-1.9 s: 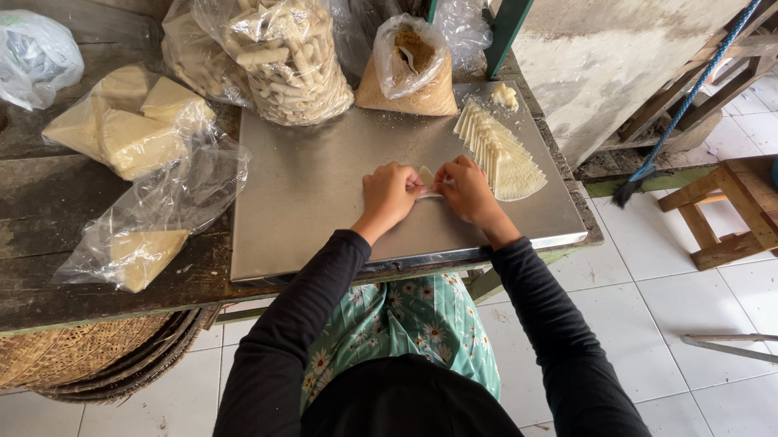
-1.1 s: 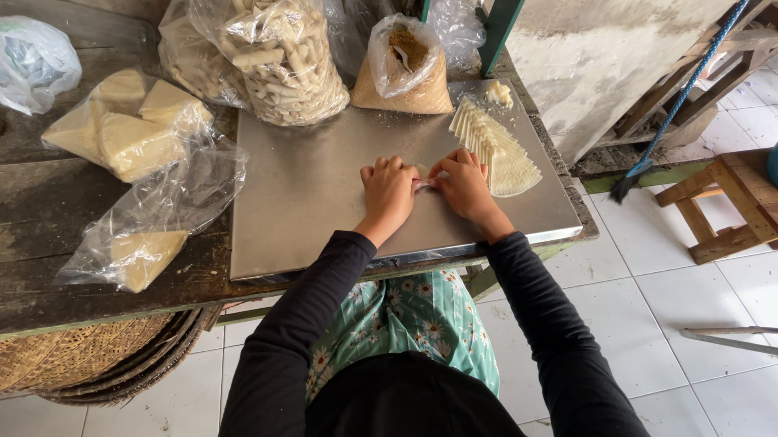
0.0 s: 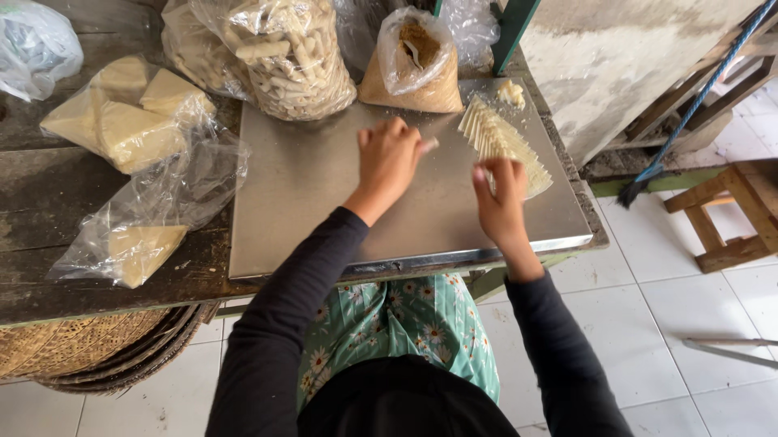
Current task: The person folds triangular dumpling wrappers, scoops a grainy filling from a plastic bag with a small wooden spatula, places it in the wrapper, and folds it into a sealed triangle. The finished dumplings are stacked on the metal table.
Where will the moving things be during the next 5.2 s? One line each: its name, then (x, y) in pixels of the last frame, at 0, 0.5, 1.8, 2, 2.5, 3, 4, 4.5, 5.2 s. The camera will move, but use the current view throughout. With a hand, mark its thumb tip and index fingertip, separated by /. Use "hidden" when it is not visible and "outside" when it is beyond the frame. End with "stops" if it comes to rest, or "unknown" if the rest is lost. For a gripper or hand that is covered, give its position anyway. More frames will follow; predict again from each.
triangular dumpling wrapper: (531, 176) (531, 176) (461, 159) (448, 182) (442, 177) stops
small wooden spatula: (411, 51) (411, 51) (411, 51) (411, 51) (412, 34) (416, 34) (465, 135) (456, 175) (470, 185)
left hand: (430, 144)/(417, 145) (325, 2)/(328, 1) (433, 152)/(436, 168) (429, 170)/(420, 175) (423, 184)/(420, 167) stops
right hand: (477, 173)/(481, 168) (574, 236)/(575, 233) (460, 149)/(456, 143) (445, 105)/(445, 102) (431, 37)/(431, 39) (429, 17)/(425, 21) (509, 122)/(496, 127) (486, 172)/(480, 171) (498, 209)/(488, 197)

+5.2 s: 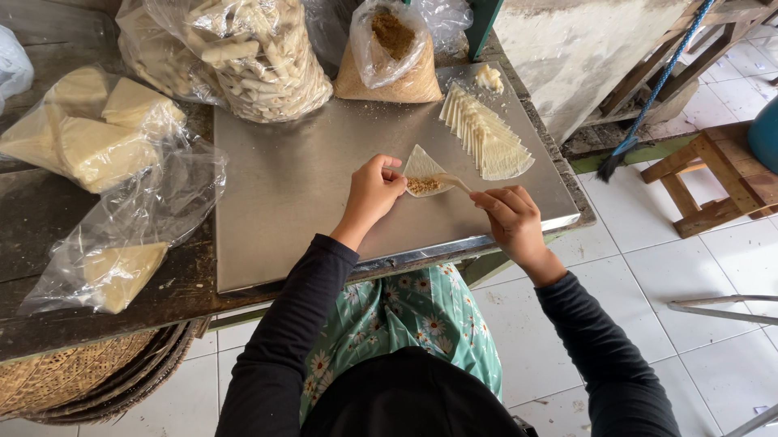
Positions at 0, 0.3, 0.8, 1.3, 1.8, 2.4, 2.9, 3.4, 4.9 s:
small wooden spatula: (453, 182) (433, 187) (408, 121) (381, 48) stops
left hand: (403, 180)/(398, 164) (401, 178)/(396, 162) (398, 175)/(399, 162) (415, 186)/(408, 166) (420, 183)/(412, 172) (413, 181)/(415, 169) (419, 186)/(413, 183) stops
right hand: (483, 204)/(472, 193) (464, 208)/(449, 196) (485, 173)/(479, 168) (431, 93)/(439, 90) (451, 182)/(454, 180) (433, 191)/(422, 184) (424, 201)/(424, 185) (426, 195)/(426, 185) (427, 174)/(431, 171)

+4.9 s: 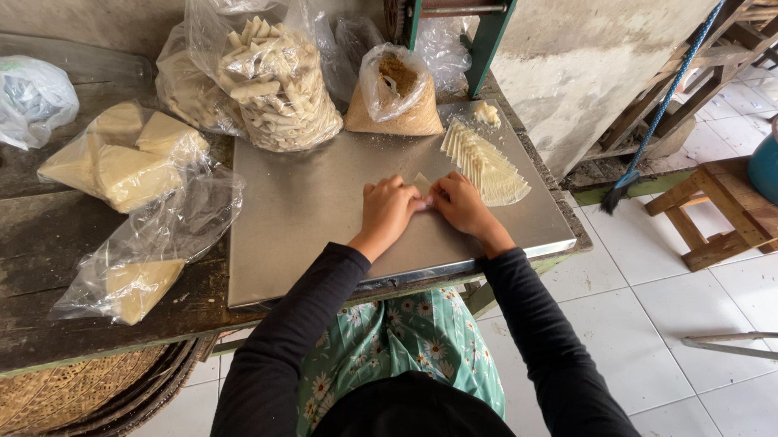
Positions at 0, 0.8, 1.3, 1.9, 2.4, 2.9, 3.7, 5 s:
triangular dumpling wrapper: (422, 191) (420, 192) (417, 190) (424, 199) (415, 155) hidden hidden hidden
triangular dumpling wrapper: (503, 185) (503, 185) (503, 185) (503, 185) (503, 185) (503, 185) (507, 173) (412, 204)
left hand: (424, 208)/(414, 204) (414, 193)/(412, 194) (412, 194)/(410, 193) (408, 186)/(403, 175) (411, 160)/(400, 159) unknown
right hand: (430, 199)/(434, 197) (430, 194)/(429, 191) (428, 193)/(428, 188) (425, 185)/(435, 177) (477, 177)/(479, 173) (515, 198)/(517, 196) (505, 161)/(505, 159) (411, 67)/(407, 69)

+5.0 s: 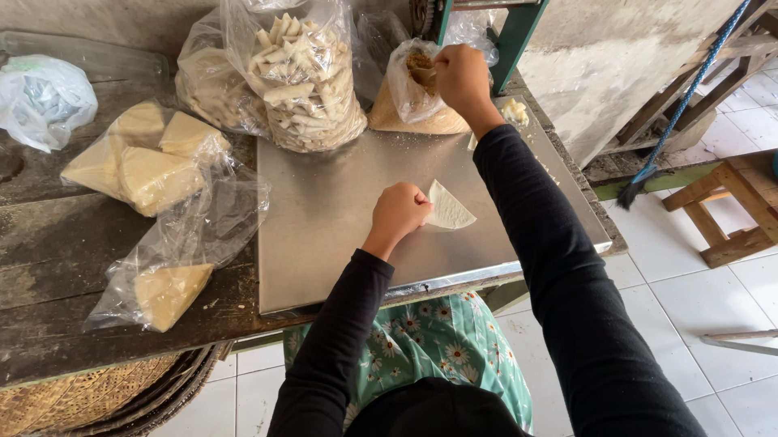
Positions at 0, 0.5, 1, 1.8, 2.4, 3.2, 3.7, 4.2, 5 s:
small wooden spatula: (428, 72) (451, 65) (465, 199) (490, 211) (445, 78) stops
left hand: (429, 204)/(426, 208) (428, 207)/(423, 205) (426, 217)/(421, 208) (426, 211)/(424, 202) (440, 220)/(437, 202) (442, 221)/(438, 202) (440, 220)/(437, 202) (440, 232)/(439, 223) (439, 217)/(431, 210)
right hand: (442, 61)/(437, 63) (488, 61)/(481, 62) (503, 192)/(494, 190) (523, 217)/(512, 209) (460, 124)/(469, 109) (457, 214)/(459, 207) (456, 221)/(457, 207) (450, 221)/(444, 215) (440, 214)/(444, 208)

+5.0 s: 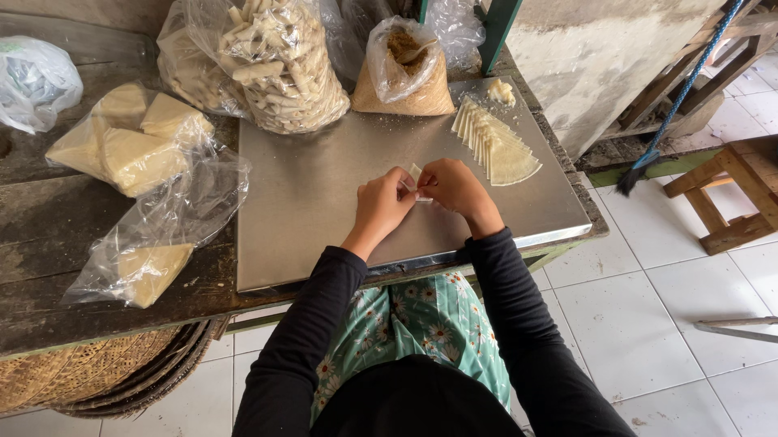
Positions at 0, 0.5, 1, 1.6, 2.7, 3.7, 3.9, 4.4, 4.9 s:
triangular dumpling wrapper: (418, 187) (416, 183) (418, 187) (416, 183) (418, 193) (421, 169) (421, 162) (315, 6) hidden
left hand: (417, 196)/(410, 189) (412, 193)/(410, 194) (418, 195)/(413, 193) (413, 188)/(409, 188) (414, 198)/(409, 197) (418, 169)/(415, 168) (423, 172)/(415, 168) (306, 20)/(298, 22) outside
right hand: (419, 193)/(423, 188) (424, 198)/(424, 192) (423, 194)/(426, 189) (423, 188)/(426, 183) (423, 197)/(428, 193) (459, 171)/(465, 172) (471, 193)/(476, 193) (458, 206)/(468, 201) (458, 206)/(467, 199)

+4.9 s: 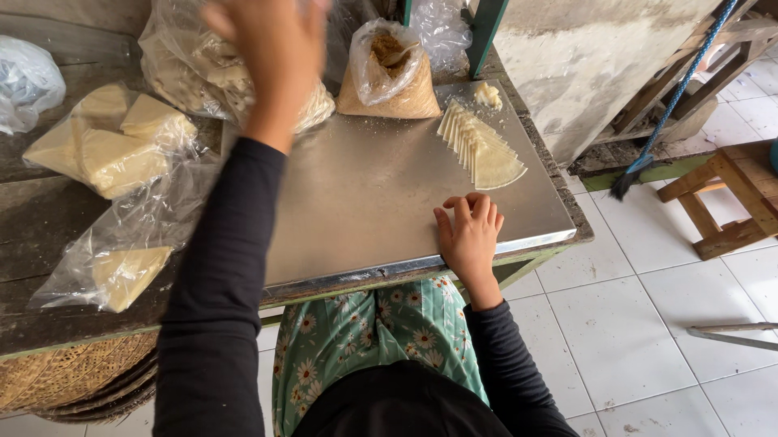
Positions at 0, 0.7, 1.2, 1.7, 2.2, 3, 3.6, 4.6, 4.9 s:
triangular dumpling wrapper: (497, 168) (495, 160) (499, 118) (417, 172) (410, 169) stops
small wooden spatula: (401, 56) (401, 56) (401, 56) (401, 56) (390, 42) (396, 49) (415, 39) (425, 173) (413, 184)
left hand: outside/(295, 1) (469, 180)/(474, 176) (463, 185)/(471, 167) (397, 170)/(388, 166) (392, 179)/(388, 163) stops
right hand: (438, 210)/(448, 203) (484, 188)/(487, 179) (513, 96)/(514, 98) (414, 90)/(419, 80) (401, 24)/(404, 19) (414, 31)/(411, 36) (455, 33)/(450, 35) (453, 177)/(448, 172) (445, 211)/(429, 194)

